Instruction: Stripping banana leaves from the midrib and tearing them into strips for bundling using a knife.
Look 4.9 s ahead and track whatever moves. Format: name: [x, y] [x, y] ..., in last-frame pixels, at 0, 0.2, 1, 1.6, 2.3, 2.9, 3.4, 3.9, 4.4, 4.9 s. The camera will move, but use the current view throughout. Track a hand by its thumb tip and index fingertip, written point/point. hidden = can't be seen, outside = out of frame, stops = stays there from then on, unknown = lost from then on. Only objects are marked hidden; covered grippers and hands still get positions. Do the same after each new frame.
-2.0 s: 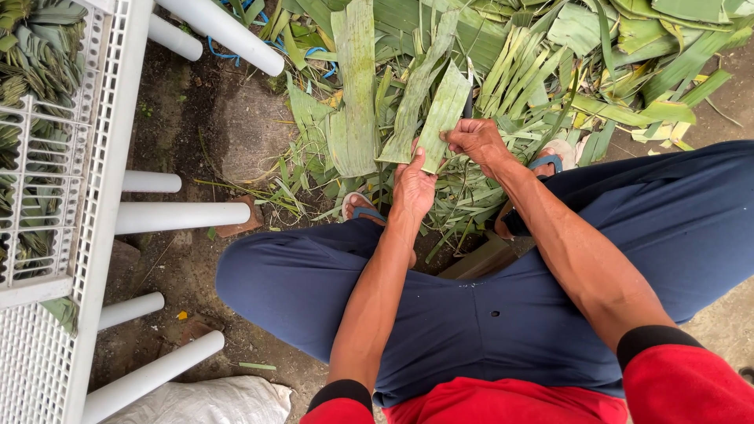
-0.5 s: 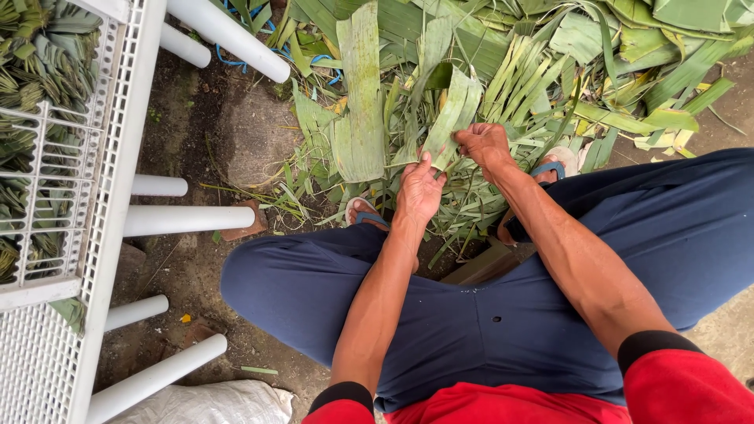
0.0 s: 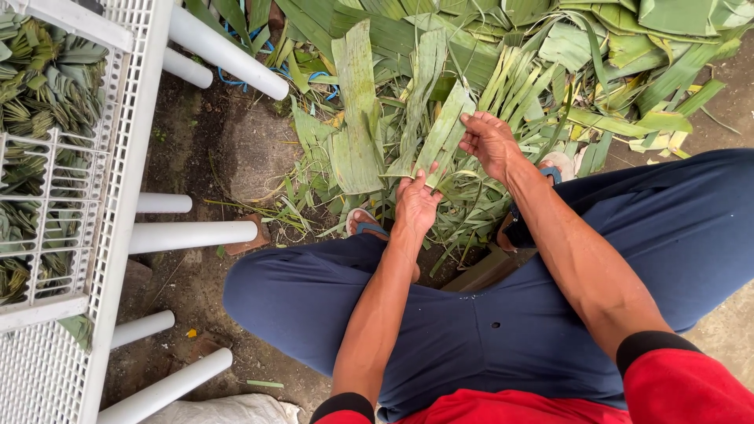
banana leaf on thin midrib: [438, 139] [435, 138] [429, 140] [420, 147] [405, 137] [432, 127] [419, 128] [415, 134] stops
black-handled knife: [459, 110] [459, 110] [459, 110] [459, 110] [459, 110] [484, 108] [494, 106] [527, 103] [481, 157] [459, 164]
left hand: [423, 168]/[420, 164] [424, 168]/[417, 161] [429, 168]/[421, 162] [417, 181]/[411, 176] [405, 170]/[400, 166] [429, 157]/[427, 150] [422, 160]/[420, 152] stops
right hand: [462, 118]/[466, 120] [445, 136]/[455, 135] [444, 134]/[446, 131] [464, 97]/[466, 94] [515, 72]/[503, 86] [470, 118]/[479, 118] [486, 103]/[485, 108] [532, 81]/[514, 96] [483, 150]/[469, 154] [459, 157]/[445, 144]

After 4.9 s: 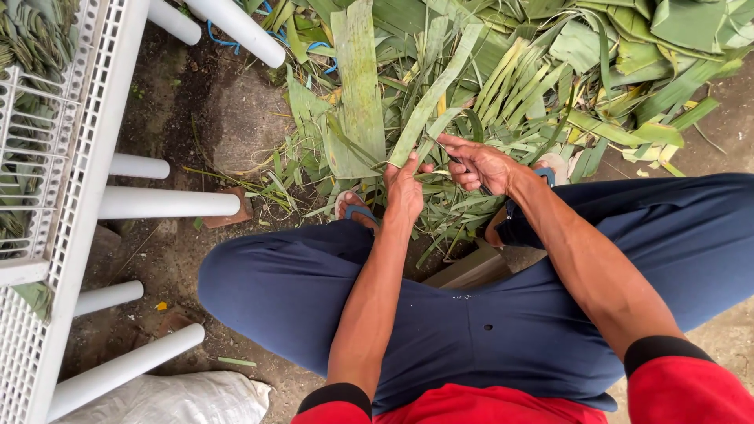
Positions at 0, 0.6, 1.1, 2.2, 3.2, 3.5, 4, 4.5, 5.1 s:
banana leaf on thin midrib: [412, 127] [410, 129] [421, 133] [429, 134] [422, 118] [439, 117] [412, 105] [411, 113] [410, 114]
black-handled knife: [452, 158] [443, 154] hidden hidden hidden [497, 149] stops
bunch of torn leaf strips: hidden hidden hidden [461, 127] [517, 104] [456, 127] [475, 116] [484, 115] [502, 110]
left hand: [415, 152]/[409, 146] [414, 151]/[409, 142] [406, 141]/[425, 150] [416, 165]/[413, 167] [401, 138]/[421, 129] [419, 137]/[442, 129] [423, 140]/[421, 128] [422, 150]/[414, 138] [422, 152]/[418, 138]
right hand: [452, 151]/[439, 135] [445, 155]/[433, 135] [446, 171]/[447, 170] [481, 140]/[481, 123] [494, 106]/[483, 103] [434, 148]/[441, 146] [450, 144]/[458, 140] [459, 137]/[462, 132] [478, 117]/[468, 122]

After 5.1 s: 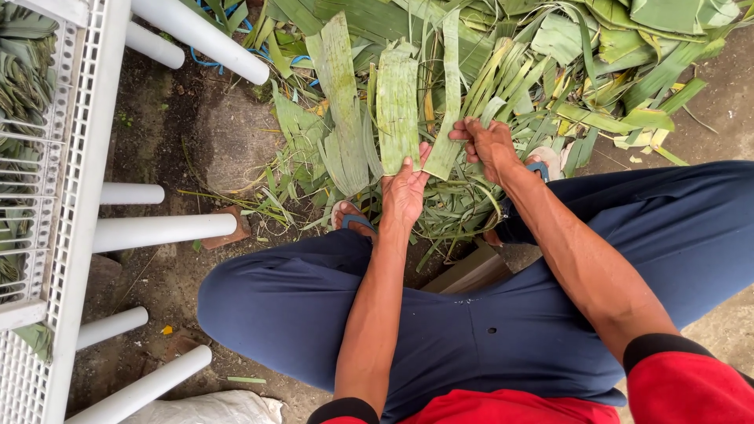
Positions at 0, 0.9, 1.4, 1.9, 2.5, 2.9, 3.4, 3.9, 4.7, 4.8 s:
bunch of torn leaf strips: [490, 113] [468, 119] [466, 124] [465, 123] [460, 126] [460, 127] [458, 129] [457, 129] [475, 121] [477, 120]
left hand: [414, 160]/[409, 146] [418, 163]/[408, 152] [417, 161]/[406, 153] [420, 165]/[409, 159] [425, 167]/[407, 159] [428, 169]/[410, 160] [428, 173]/[410, 165] [428, 172]/[409, 160] [409, 169]/[393, 163] [410, 167]/[395, 162]
right hand: [467, 122]/[457, 128] [442, 147]/[444, 141] [441, 152]/[442, 146] [442, 158]/[443, 153] [436, 161]/[442, 159] [437, 161]/[447, 164] [440, 163]/[448, 166] [438, 162]/[446, 166] outside [595, 20]/[585, 34]

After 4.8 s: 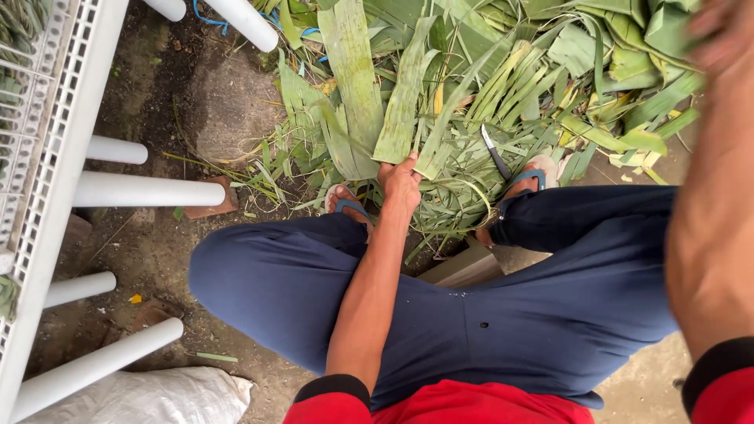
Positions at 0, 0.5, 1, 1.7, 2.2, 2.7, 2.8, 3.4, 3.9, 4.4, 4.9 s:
banana leaf on thin midrib: [398, 118] [403, 112] [416, 112] [380, 113] [413, 100] [423, 103] [423, 101] [439, 106] [433, 110] [434, 104] [418, 117]
bunch of torn leaf strips: [495, 117] [512, 112] [486, 128] [628, 79] [521, 111] [509, 107] [500, 113] [486, 110] [475, 114] [550, 36] [521, 125]
left hand: [414, 158]/[398, 151] [418, 153]/[402, 147] [427, 144]/[417, 141] [391, 152]/[388, 146] [400, 150]/[399, 139] [418, 146]/[413, 132] [417, 143]/[412, 129] [415, 141]/[421, 140] [407, 152]/[407, 157] [400, 166]/[395, 164] [404, 168]/[405, 167]
right hand: [625, 32]/[612, 46] [485, 110]/[469, 119] [448, 138]/[453, 141] [619, 78]/[627, 97] [503, 122]/[500, 109] [483, 119]/[480, 124] [468, 125]/[464, 134] [454, 137]/[460, 136] [449, 143]/[456, 143] [501, 45]/[510, 30] [509, 127]/[493, 127]

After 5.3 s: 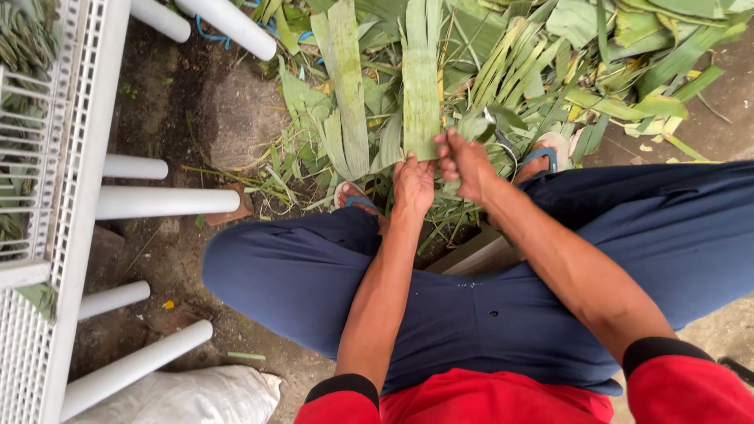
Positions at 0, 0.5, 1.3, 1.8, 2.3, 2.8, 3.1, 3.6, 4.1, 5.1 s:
banana leaf on thin midrib: [419, 106] [423, 107] [432, 112] [430, 119] [418, 117] [436, 104] [403, 113] [411, 93] outside outside
bunch of torn leaf strips: [475, 124] [459, 110] [468, 105] [463, 105] [565, 13] [473, 114] [487, 100] [500, 77] outside outside
left hand: [411, 151]/[414, 150] [409, 153]/[407, 151] [417, 152]/[416, 151] [411, 153]/[411, 148] [401, 157]/[401, 156] [414, 150]/[415, 150] [410, 146]/[411, 149] [411, 134]/[413, 138] [400, 11]/[384, 47] [428, 37]/[428, 53]
right hand: [453, 132]/[435, 142] [437, 143]/[446, 144] [445, 138]/[452, 144] [437, 135]/[450, 143] outside [434, 129]/[447, 131] [452, 114]/[461, 125] [478, 101]/[477, 97] outside outside

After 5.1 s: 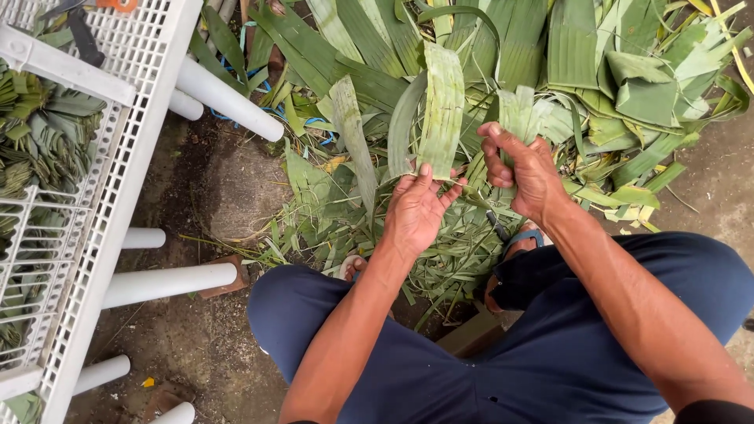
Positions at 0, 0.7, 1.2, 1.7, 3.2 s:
banana leaf on thin midrib: [438, 118] [451, 123] [456, 128] [460, 132] [468, 147]
bunch of torn leaf strips: [517, 115] [506, 122] [503, 129] [504, 130] [656, 58]
left hand: [426, 165]/[426, 178] [434, 172]/[436, 177] [441, 173]/[442, 173] [442, 174]/[445, 177] [427, 184]/[430, 183]
right hand: [496, 128]/[484, 133] [464, 155]/[468, 147] [461, 160]/[470, 162] [463, 161]/[473, 167] [596, 50]/[604, 65]

